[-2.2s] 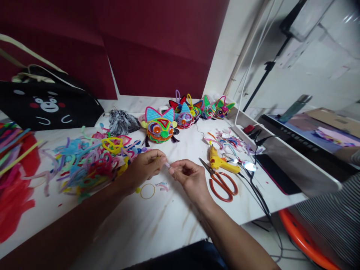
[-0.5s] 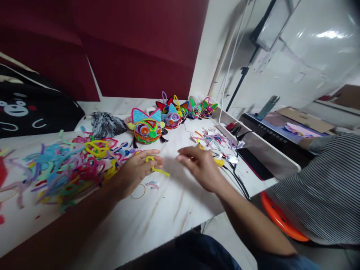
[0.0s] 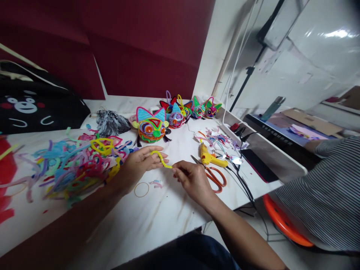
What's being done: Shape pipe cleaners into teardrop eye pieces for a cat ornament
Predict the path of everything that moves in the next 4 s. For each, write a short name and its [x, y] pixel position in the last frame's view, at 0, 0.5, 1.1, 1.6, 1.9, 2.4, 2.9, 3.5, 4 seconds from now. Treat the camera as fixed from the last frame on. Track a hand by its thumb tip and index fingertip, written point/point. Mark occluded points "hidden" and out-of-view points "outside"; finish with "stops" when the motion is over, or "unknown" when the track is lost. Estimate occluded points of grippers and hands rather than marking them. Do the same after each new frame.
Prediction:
yellow pipe cleaner: [161, 159] [165, 161] [164, 165] [170, 163] [172, 163] [148, 159] [128, 171] [129, 159] [129, 159]
small pink and blue fuzzy scrap: [156, 184] [156, 184] [156, 184] [156, 184] [156, 184] [156, 184] [162, 179] [170, 173] [221, 128]
left hand: [162, 154]/[162, 150] [156, 155]/[158, 156] [151, 155]/[156, 154] [150, 161]/[161, 159] [151, 165]/[155, 169] [130, 156]/[136, 153] [130, 164]/[130, 163] [167, 175]/[164, 180] [163, 177]/[166, 178]
right hand: [175, 170]/[171, 174] [178, 173]/[174, 176] [175, 181]/[170, 179] [184, 173]/[182, 170] [189, 166]/[189, 163] [173, 176]/[168, 171] [162, 184]/[158, 187] [165, 178]/[170, 178] [221, 134]/[218, 130]

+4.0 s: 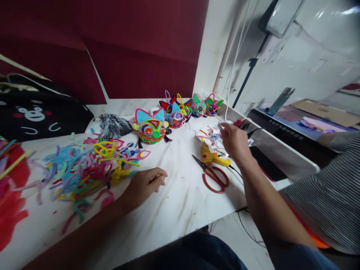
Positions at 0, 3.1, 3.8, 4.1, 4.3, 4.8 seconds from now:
red pipe cleaner: hidden hidden [111, 136] [140, 154] [149, 162] [149, 174]
pink and orange pipe cleaner tangle: hidden hidden hidden [127, 169] [136, 174] [138, 182]
right hand: [221, 133]/[218, 128] [175, 207]/[170, 210] [175, 209]/[169, 213] [158, 179]/[157, 167] [149, 164]/[152, 149] [148, 168]/[147, 166]

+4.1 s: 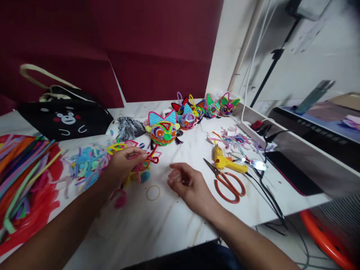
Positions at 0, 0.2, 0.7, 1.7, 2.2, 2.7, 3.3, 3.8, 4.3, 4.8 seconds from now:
red pipe cleaner: [152, 155] [159, 163] [160, 176] [159, 176] [157, 172] [152, 170] [141, 170] [141, 169] [146, 167] [148, 168]
pink and orange pipe cleaner tangle: [139, 170] [148, 175] [149, 183] [144, 188] [147, 188] [139, 184] [133, 193] [133, 193] [134, 187] [139, 189]
short pink pipe cleaner piece: hidden hidden hidden hidden [161, 170] [163, 161] [156, 172] [155, 168] [168, 159] hidden
left hand: [149, 156]/[145, 155] [157, 163]/[155, 162] [158, 171]/[159, 169] [156, 177]/[157, 163] [160, 177]/[158, 172] [148, 170]/[148, 167] [156, 168]/[150, 174] [155, 169]/[152, 172] [152, 167]/[155, 166] [157, 170]/[154, 169]
right hand: [168, 182]/[167, 170] [160, 166]/[163, 151] [159, 169]/[158, 168] [162, 169]/[162, 164] [162, 171]/[159, 165] [164, 167]/[164, 166] [159, 179]/[157, 174] [157, 171]/[161, 171] [170, 160]/[172, 164] [240, 125]/[234, 121]

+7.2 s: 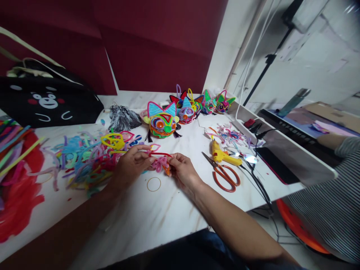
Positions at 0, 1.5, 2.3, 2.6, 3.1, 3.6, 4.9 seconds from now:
red pipe cleaner: [160, 154] [158, 159] [162, 168] [162, 169] [161, 169] hidden [131, 149]
pink and orange pipe cleaner tangle: [161, 165] [153, 169] [154, 174] [154, 175] [155, 173] hidden hidden
short red pipe cleaner piece: hidden [166, 152] [159, 157] [159, 158] [166, 153] [244, 129] hidden
left hand: [157, 159]/[151, 150] [152, 155]/[149, 163] [156, 156]/[156, 164] [160, 161]/[155, 170] [153, 155]/[155, 155] unknown
right hand: [165, 157]/[168, 160] [159, 172]/[161, 163] [165, 159]/[165, 162] [162, 161]/[162, 162] [169, 157]/[169, 156] [241, 123]/[238, 122] [176, 205]/[170, 211]

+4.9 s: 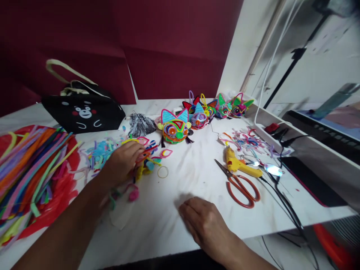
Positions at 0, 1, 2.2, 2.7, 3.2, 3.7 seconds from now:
pink and red pipe cleaner loop: hidden hidden hidden [114, 149] [146, 165] [153, 164]
left hand: [143, 150]/[145, 152] [110, 152]/[115, 148] [126, 166]/[125, 169] [115, 147]/[113, 150] [145, 160]/[142, 165] [146, 164]/[146, 166]
right hand: [186, 214]/[180, 219] [187, 214]/[183, 224] [186, 215]/[180, 219] [183, 212]/[177, 217] [145, 182]/[150, 160] [149, 168]/[154, 166]

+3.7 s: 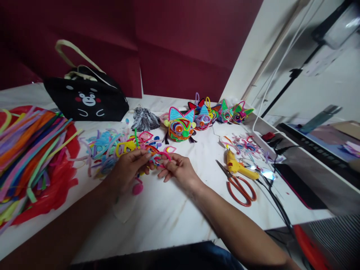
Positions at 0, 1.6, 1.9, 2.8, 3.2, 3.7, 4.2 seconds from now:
pink and red pipe cleaner loop: [161, 157] [163, 161] [158, 167] [159, 165] [156, 164] [161, 163] [159, 168]
yellow and green pipe cleaner tangle: [128, 146] [132, 140] [128, 148] stops
left hand: [155, 156]/[153, 159] [146, 152]/[145, 149] [157, 161]/[158, 163] [157, 161]/[156, 165] [153, 156]/[150, 164] [152, 156]/[148, 163] [157, 162]/[156, 166]
right hand: [159, 160]/[161, 159] [168, 155]/[169, 165] [161, 166]/[162, 170] [159, 173]/[163, 166] [163, 169]/[161, 169] [170, 172]/[163, 172] [165, 171]/[165, 177]

